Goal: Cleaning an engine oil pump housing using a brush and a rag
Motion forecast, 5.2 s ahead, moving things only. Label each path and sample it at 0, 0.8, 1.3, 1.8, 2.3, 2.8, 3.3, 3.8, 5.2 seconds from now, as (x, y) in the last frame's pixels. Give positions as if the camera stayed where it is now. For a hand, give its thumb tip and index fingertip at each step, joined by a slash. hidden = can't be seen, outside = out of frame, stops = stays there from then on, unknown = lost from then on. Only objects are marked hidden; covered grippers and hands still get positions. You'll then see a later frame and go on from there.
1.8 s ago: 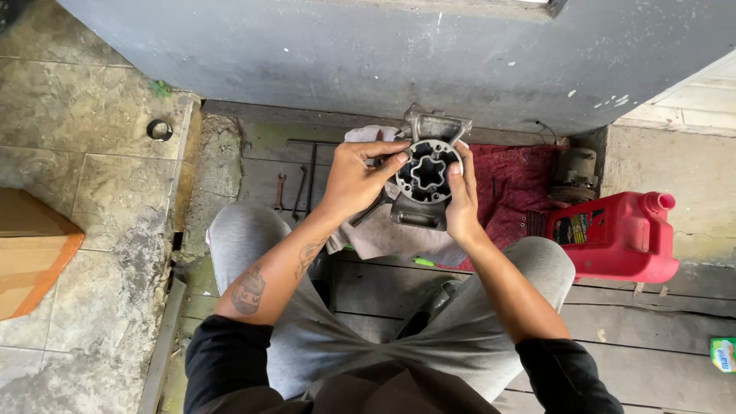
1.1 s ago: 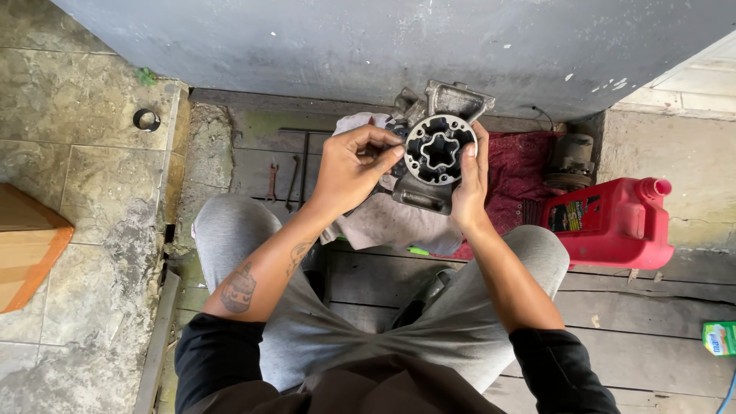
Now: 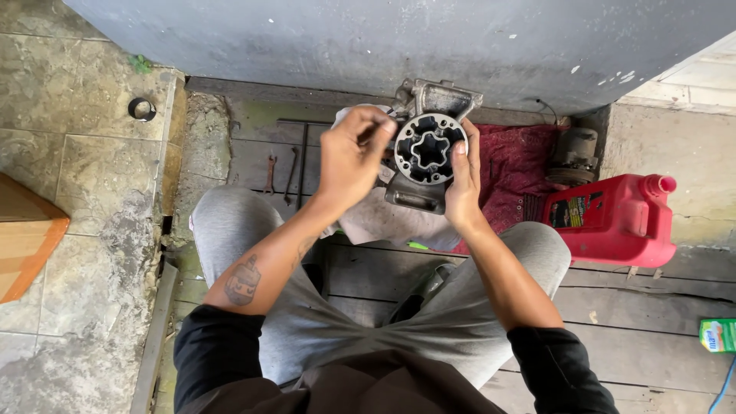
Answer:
grey metal pump housing: (430, 149) (438, 146) (437, 149) (421, 161) (424, 155) (415, 160) (414, 161) (433, 148) (426, 146)
small dark scrap of abrasive pad: (393, 122) (412, 160) (404, 156) (407, 156) (411, 155) (419, 151) (411, 147) stops
left hand: (388, 126)/(390, 122) (408, 164)/(388, 126) (401, 162)/(386, 117) (367, 117)/(359, 84) (408, 157)/(409, 154) (420, 153)/(411, 150) (411, 150)/(406, 145) (408, 147)/(400, 141) (415, 145)/(407, 141)
right hand: (462, 146)/(452, 118) (472, 147)/(467, 115) (471, 146)/(465, 113) (453, 154)/(443, 129) (453, 151)/(443, 122) (437, 160)/(433, 131) (433, 161)/(433, 131) (465, 149)/(456, 123) (456, 145)/(449, 119)

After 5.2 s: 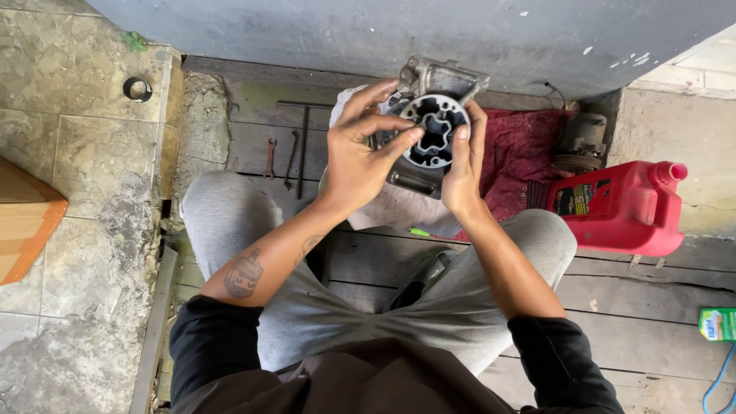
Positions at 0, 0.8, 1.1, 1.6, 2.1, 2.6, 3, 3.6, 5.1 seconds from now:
grey metal pump housing: (434, 131) (422, 142) (427, 136) (432, 128) (422, 134) (422, 135) (414, 141) (442, 121) (479, 121)
small dark scrap of abrasive pad: (420, 128) (421, 127) (402, 113) (437, 147) (432, 137) (419, 122) (425, 117) hidden (406, 203)
left hand: (423, 130)/(414, 126) (424, 129)/(414, 129) (406, 115)/(397, 113) (437, 150)/(432, 144) (432, 140)/(425, 141) (421, 126)/(413, 124) (427, 126)/(419, 120) (376, 99)/(370, 66) (377, 159)/(376, 161)
right hand: (465, 130)/(458, 102) (446, 143)/(441, 113) (464, 136)/(450, 108) (481, 129)/(461, 97) (460, 135)/(445, 103) (461, 136)/(443, 103) (446, 140)/(436, 108) (489, 116)/(464, 93) (532, 123)/(511, 89)

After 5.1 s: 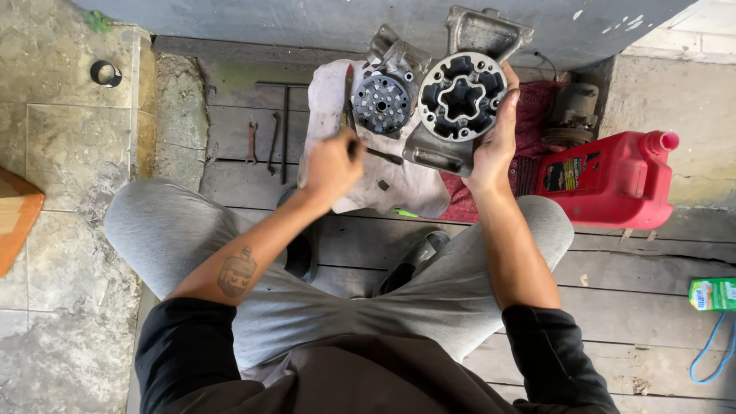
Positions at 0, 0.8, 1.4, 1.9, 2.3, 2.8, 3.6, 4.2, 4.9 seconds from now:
grey metal pump housing: (462, 98) (460, 90) (450, 88) (438, 90) (430, 95) (434, 96) (393, 120) (389, 124) (402, 124)
wooden brush with red tip: (348, 98) (339, 114) (291, 92) (375, 106) (384, 125) (370, 114) (338, 103) (319, 90) (349, 108)
left hand: (361, 143)/(359, 144) (328, 148)/(329, 119) (339, 98)/(336, 85) (406, 106)/(400, 96) (405, 125)/(402, 119) (391, 109)/(384, 99) (355, 88)/(354, 82) (344, 75)/(338, 71) (346, 81)/(349, 81)
right hand: (518, 98)/(495, 61) (514, 91)/(491, 54) (504, 86)/(485, 47) (487, 90)/(477, 51) (475, 93)/(469, 55) (480, 93)/(469, 58) (423, 113)/(415, 79) (420, 110)/(410, 80) (433, 111)/(425, 73)

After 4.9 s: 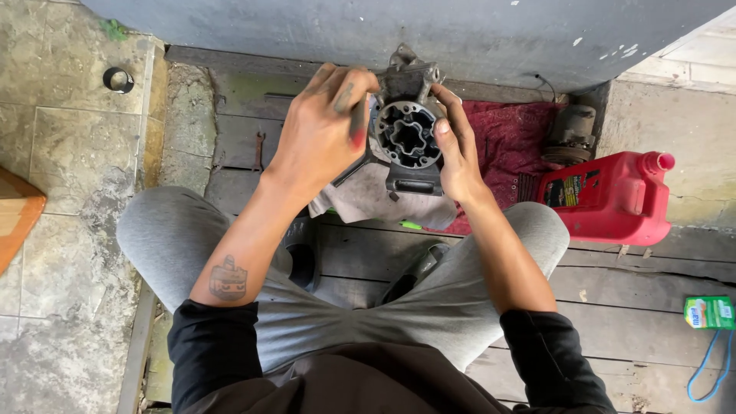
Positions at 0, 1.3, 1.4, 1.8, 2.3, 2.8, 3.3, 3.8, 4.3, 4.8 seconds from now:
grey metal pump housing: (409, 135) (409, 141) (409, 142) (414, 138) (412, 138) (413, 140) (413, 140) (409, 145) (408, 142) (437, 124)
wooden brush with red tip: (362, 117) (334, 128) (357, 145) (348, 128) (368, 114) (385, 135) (359, 132) (391, 139) (383, 150) (310, 86)
left hand: (359, 93)/(363, 92) (388, 106)/(378, 100) (393, 116)/(401, 121) (376, 99)/(382, 99) (402, 114)/(397, 111) (398, 128)/(402, 121) (407, 122)/(404, 109) (378, 125)/(385, 121) (374, 109)/(388, 126) (363, 106)/(363, 83)
right hand: (441, 123)/(432, 87) (433, 138)/(430, 97) (429, 139)/(425, 94) (452, 127)/(431, 95) (427, 142)/(436, 92) (435, 141)/(437, 95) (437, 140)/(444, 93) (428, 142)/(428, 102) (430, 138)/(424, 94) (483, 114)/(458, 92)

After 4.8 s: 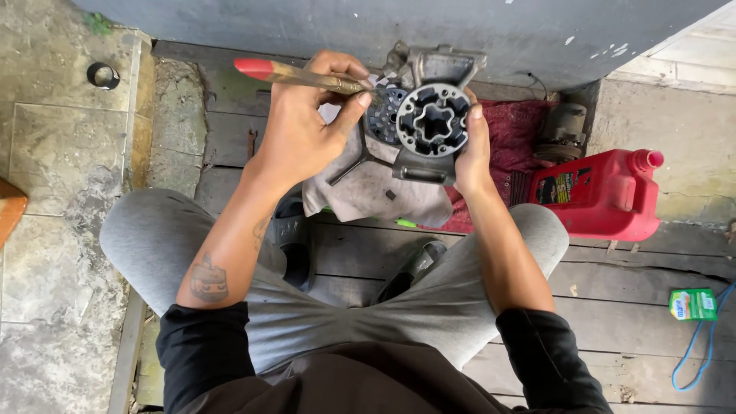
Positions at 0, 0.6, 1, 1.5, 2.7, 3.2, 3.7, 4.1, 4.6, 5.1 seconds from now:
grey metal pump housing: (435, 120) (412, 127) (403, 134) (401, 136) (426, 123) (423, 126) (417, 125) (414, 128) (430, 121) (426, 123)
wooden brush with red tip: (308, 78) (387, 165) (403, 174) (385, 149) (373, 149) (409, 164) (398, 155) (365, 120) (357, 96) (357, 121)
left hand: (363, 100)/(364, 76) (417, 131)/(432, 118) (414, 131)/(427, 130) (427, 139)/(428, 133) (399, 133)/(405, 138) (421, 155)/(425, 149) (413, 148)/(414, 141) (392, 126)/(387, 113) (380, 100)/(375, 95) (405, 112)/(407, 91)
right hand: (482, 111)/(456, 87) (465, 115)/(423, 113) (452, 121)/(418, 99) (445, 123)/(423, 93) (477, 110)/(447, 92) (473, 111)/(448, 85) (451, 121)/(449, 84) (439, 120)/(442, 86) (448, 115)/(463, 77) (449, 124)/(462, 80)

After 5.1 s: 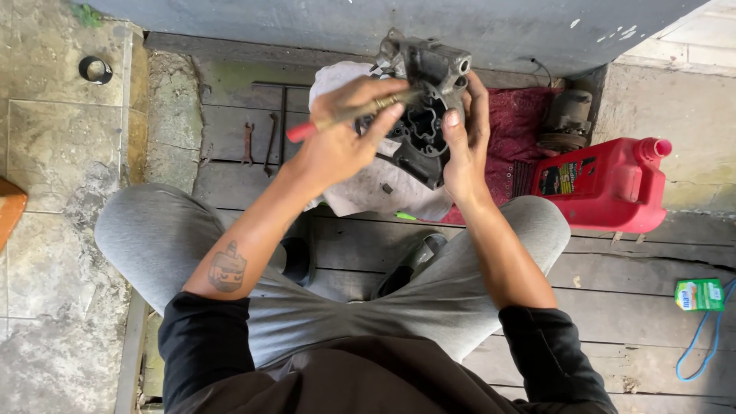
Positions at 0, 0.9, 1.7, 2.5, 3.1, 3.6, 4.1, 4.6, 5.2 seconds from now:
grey metal pump housing: (425, 116) (365, 42) (408, 17) (440, 14) (443, 18) (458, 17) (443, 31) (441, 21) (413, 20)
wooden brush with red tip: (354, 114) (324, 74) (387, 31) (379, 103) (406, 94) (346, 10) (389, 67) (377, 86) (346, 85)
left hand: (403, 104)/(405, 83) (352, 57)/(353, 44) (401, 45)/(397, 45) (399, 80)/(406, 58) (431, 76)/(442, 61) (404, 52)/(411, 40) (414, 65)/(412, 57) (422, 69)/(415, 47) (393, 56)/(376, 44)
right hand: (449, 117)/(462, 71) (396, 30)/(383, 5) (450, 8)/outside (496, 1)/outside (501, 8)/outside (519, 9)/outside (498, 10)/outside outside (471, 30)/outside

